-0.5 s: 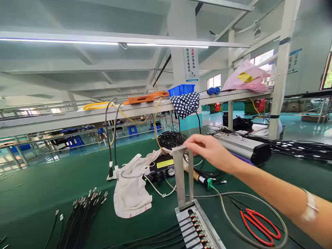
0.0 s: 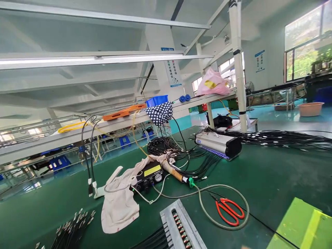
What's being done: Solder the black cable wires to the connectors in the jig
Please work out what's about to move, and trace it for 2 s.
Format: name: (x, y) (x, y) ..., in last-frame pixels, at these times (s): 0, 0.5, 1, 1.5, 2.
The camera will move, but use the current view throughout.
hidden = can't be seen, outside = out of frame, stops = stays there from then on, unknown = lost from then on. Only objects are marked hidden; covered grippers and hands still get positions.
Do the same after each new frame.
white and black pen-shaped tool with green end: (184, 179) (183, 180) (182, 179) (185, 186) (236, 199)

